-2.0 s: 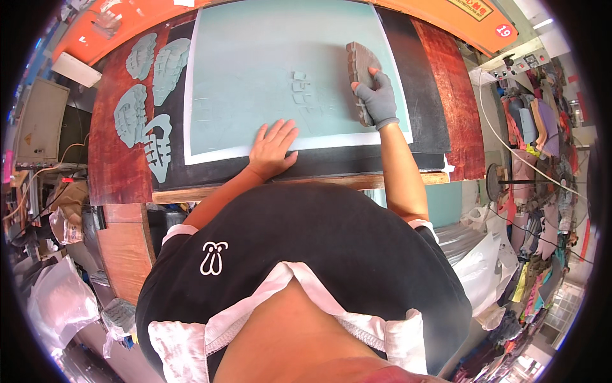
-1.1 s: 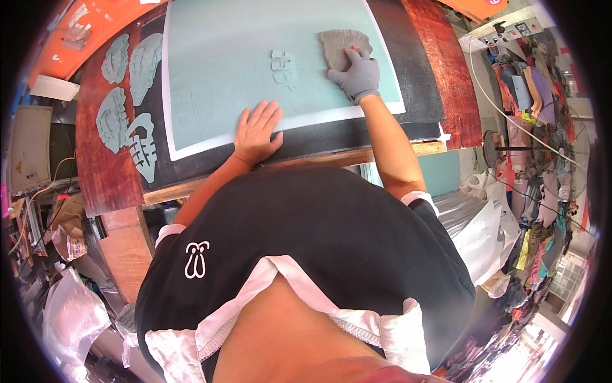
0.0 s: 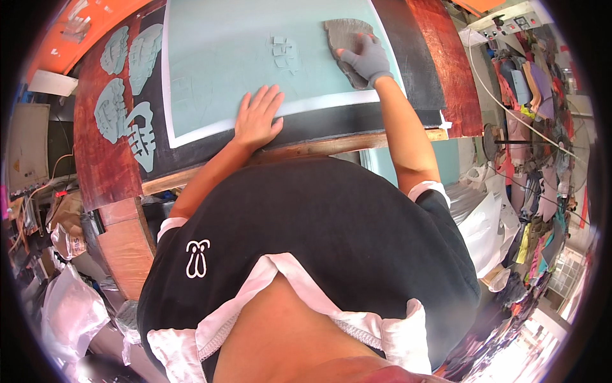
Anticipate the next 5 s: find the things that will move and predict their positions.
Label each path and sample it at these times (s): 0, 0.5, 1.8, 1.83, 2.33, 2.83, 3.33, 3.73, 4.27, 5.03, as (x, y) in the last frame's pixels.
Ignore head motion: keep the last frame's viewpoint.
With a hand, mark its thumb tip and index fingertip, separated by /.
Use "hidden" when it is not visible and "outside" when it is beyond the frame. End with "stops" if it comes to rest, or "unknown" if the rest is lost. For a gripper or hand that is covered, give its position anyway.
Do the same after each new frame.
grey metal cutting die: (352, 50) (343, 58) (343, 58) (343, 58) (343, 58) (343, 58) (343, 58) (347, 141) (373, 175) (441, 230)
large teal sheet: (268, 48) (268, 48) (268, 48) (268, 48) (268, 48) (268, 48) (268, 48) (268, 48) (268, 48) (280, 166)
sliding wooden press table with black cutting mat: (298, 125) (291, 127) (279, 103) (269, 103) (259, 111) (279, 203) (315, 272) (322, 266) stops
left hand: (278, 120)/(280, 96) (232, 163)/(230, 158) (198, 130)/(194, 136) (198, 132)/(193, 137) (193, 131)/(184, 136) (235, 216)/(226, 220) (274, 288)/(268, 294) (297, 271)/(297, 264) (316, 249)/(322, 231) (333, 270)/(340, 258)
right hand: (341, 54)/(361, 37) (367, 123)/(371, 125) (324, 103)/(329, 102) (316, 107)/(323, 106) (312, 126)/(317, 121) (340, 205)/(342, 199) (355, 268)/(367, 262) (350, 225)/(374, 202) (392, 240)/(399, 201) (380, 224)/(385, 209)

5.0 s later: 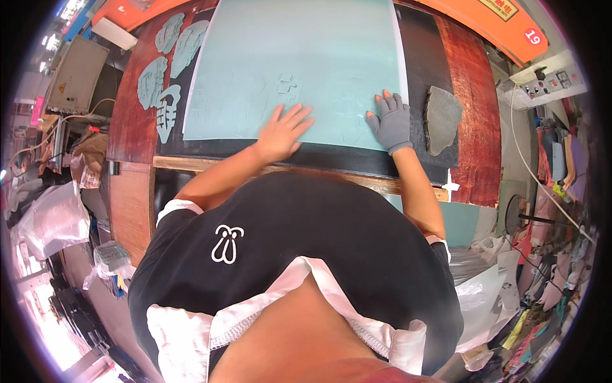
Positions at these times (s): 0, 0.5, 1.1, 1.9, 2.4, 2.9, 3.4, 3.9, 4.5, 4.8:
large teal sheet: (298, 69) (301, 70) (298, 72) (302, 83) (308, 68) (308, 68) (308, 68) (298, 73) (292, 68) (293, 70)
bunch of teal slotted cut-out pieces: hidden (363, 103) (386, 61) (386, 2) (350, 111) (349, 116) (434, 67) (323, 50) (322, 68) (341, 13)
left hand: (303, 147)/(315, 122) (351, 134)/(359, 139) (329, 127)/(342, 136) (349, 135)/(355, 146) (329, 53)/(336, 50) (345, 68)/(356, 64) (346, 67)/(355, 60) (287, 136)/(303, 141) (292, 125)/(308, 131) (299, 128)/(311, 132)
right hand: (372, 112)/(380, 96) (362, 143)/(364, 117) (408, 59)/(402, 64) outside (335, 121)/(341, 117) (370, 120)/(365, 119) (474, 48)/(459, 57) (326, 74)/(327, 66) (338, 58)/(340, 65) (360, 5)/(366, 4)

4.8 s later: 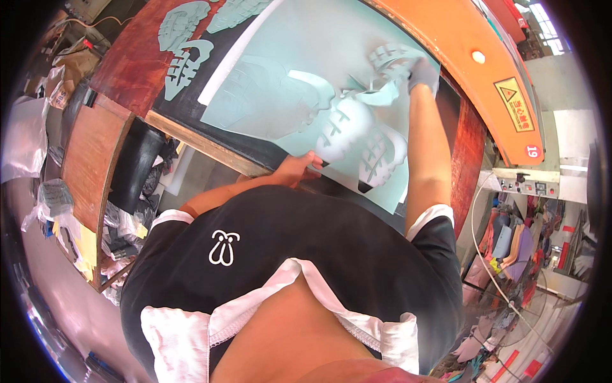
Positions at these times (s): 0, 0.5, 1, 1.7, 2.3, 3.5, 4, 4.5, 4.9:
large teal sheet: (325, 91) (322, 88) (320, 83) (314, 72) (299, 68) (257, 38) stops
bunch of teal slotted cut-out pieces: (394, 63) (334, 57) (288, 86) (408, 11) (240, 67) outside (176, 66) (186, 60) (193, 55)
left hand: (311, 152)/(319, 159) (268, 132)/(278, 135) (265, 122)/(282, 129) (275, 138)/(285, 143) (223, 105)/(239, 108) (224, 77)/(212, 57) (246, 115)/(249, 110) (197, 90)/(193, 75) (197, 89)/(193, 74)
right hand: (415, 66)/(419, 68) (331, 72)/(336, 71) (292, 98)/(294, 93) (435, 3)/(427, 1) (243, 116)/(242, 100) outside (180, 76)/(180, 65) (204, 60)/(216, 42) (219, 43)/(236, 34)

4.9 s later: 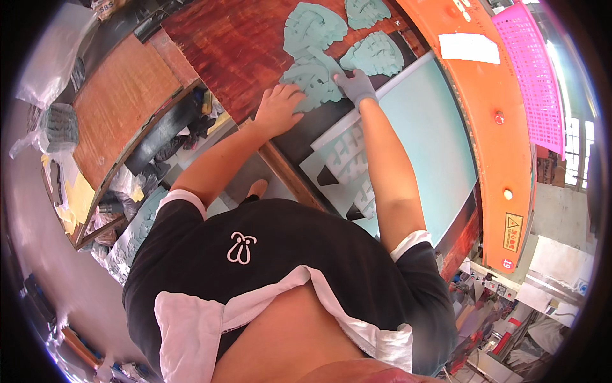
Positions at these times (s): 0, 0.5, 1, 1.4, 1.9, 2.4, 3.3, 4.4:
large teal sheet: (413, 148) (413, 148) (413, 148) (413, 148) (413, 148) (416, 179) (403, 216) (405, 209)
bunch of teal slotted cut-out pieces: (314, 79) (315, 82) (315, 91) (314, 87) (306, 87) stops
left hand: (298, 115)/(303, 97) (299, 107)/(299, 90) (307, 90)/(313, 64) (306, 86)/(312, 58) (291, 80)/(291, 56) (330, 158)/(340, 136) (272, 161)/(271, 148) (353, 141)/(358, 127)
right hand: (337, 77)/(352, 74) (337, 95)/(340, 92) (326, 109)/(328, 103) (334, 80)/(340, 79) (325, 77)/(342, 65) (412, 232)/(421, 236) (389, 286)/(386, 284) (421, 258)/(431, 259)

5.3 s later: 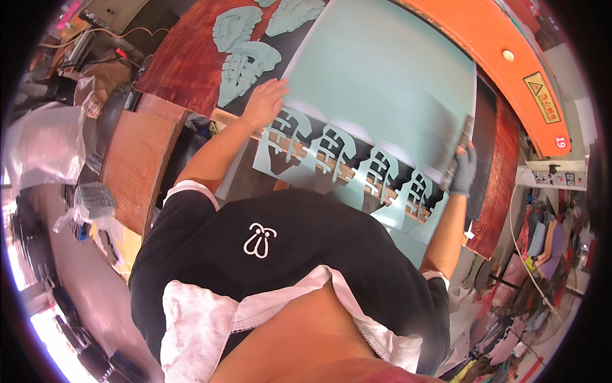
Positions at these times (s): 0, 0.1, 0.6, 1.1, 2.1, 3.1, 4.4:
grey metal cutting die: (460, 151) (428, 127) (323, 63) (323, 64) (361, 34) stops
large teal sheet: (378, 105) (376, 90) (376, 90) (381, 89) outside stops
sliding wooden press table with black cutting mat: (335, 151) (335, 151) (335, 151) (335, 151) (335, 151) (356, 75) (402, 35)
left hand: (279, 100)/(288, 90) (280, 102)/(289, 91) (291, 107)/(297, 95) (309, 46)/(310, 33) (271, 96)/(276, 87) (298, 42)/(290, 47) outside/(307, 3)
right hand: (458, 149)/(466, 141) (430, 123)/(435, 116) (312, 65)/(343, 58) (318, 107)/(343, 79) (379, 137)/(397, 132) (433, 111)/(439, 112) (466, 82)/(464, 89)

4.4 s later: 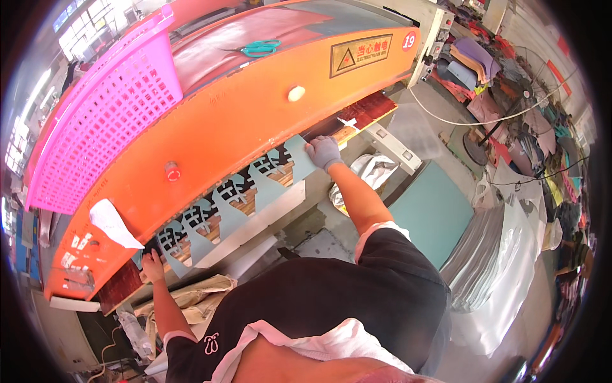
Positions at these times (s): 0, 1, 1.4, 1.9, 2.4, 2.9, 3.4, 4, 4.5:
grey metal cutting die: (205, 202) (205, 202) (205, 202) (201, 196) (224, 174) (209, 177) (185, 184) stops
sliding wooden press table with black cutting mat: (225, 191) (221, 250) (193, 251) (193, 251) (193, 251) (193, 251) (193, 251) (195, 248) (220, 229)
left hand: (152, 251)/(153, 260) (167, 285)/(167, 295) (163, 274)/(161, 277) (170, 245)/(165, 235) (169, 245)/(164, 235) (169, 244)/(164, 235) (172, 281)/(167, 275) (171, 282)/(169, 290) (169, 268)/(168, 279)
right hand: (307, 144)/(313, 147) (364, 157)/(373, 161) (187, 189)/(195, 168) (157, 215)/(167, 185) (184, 193)/(196, 166) (187, 199)/(199, 170) (278, 190)/(286, 172) (307, 198)/(312, 191) (289, 182)/(294, 173)

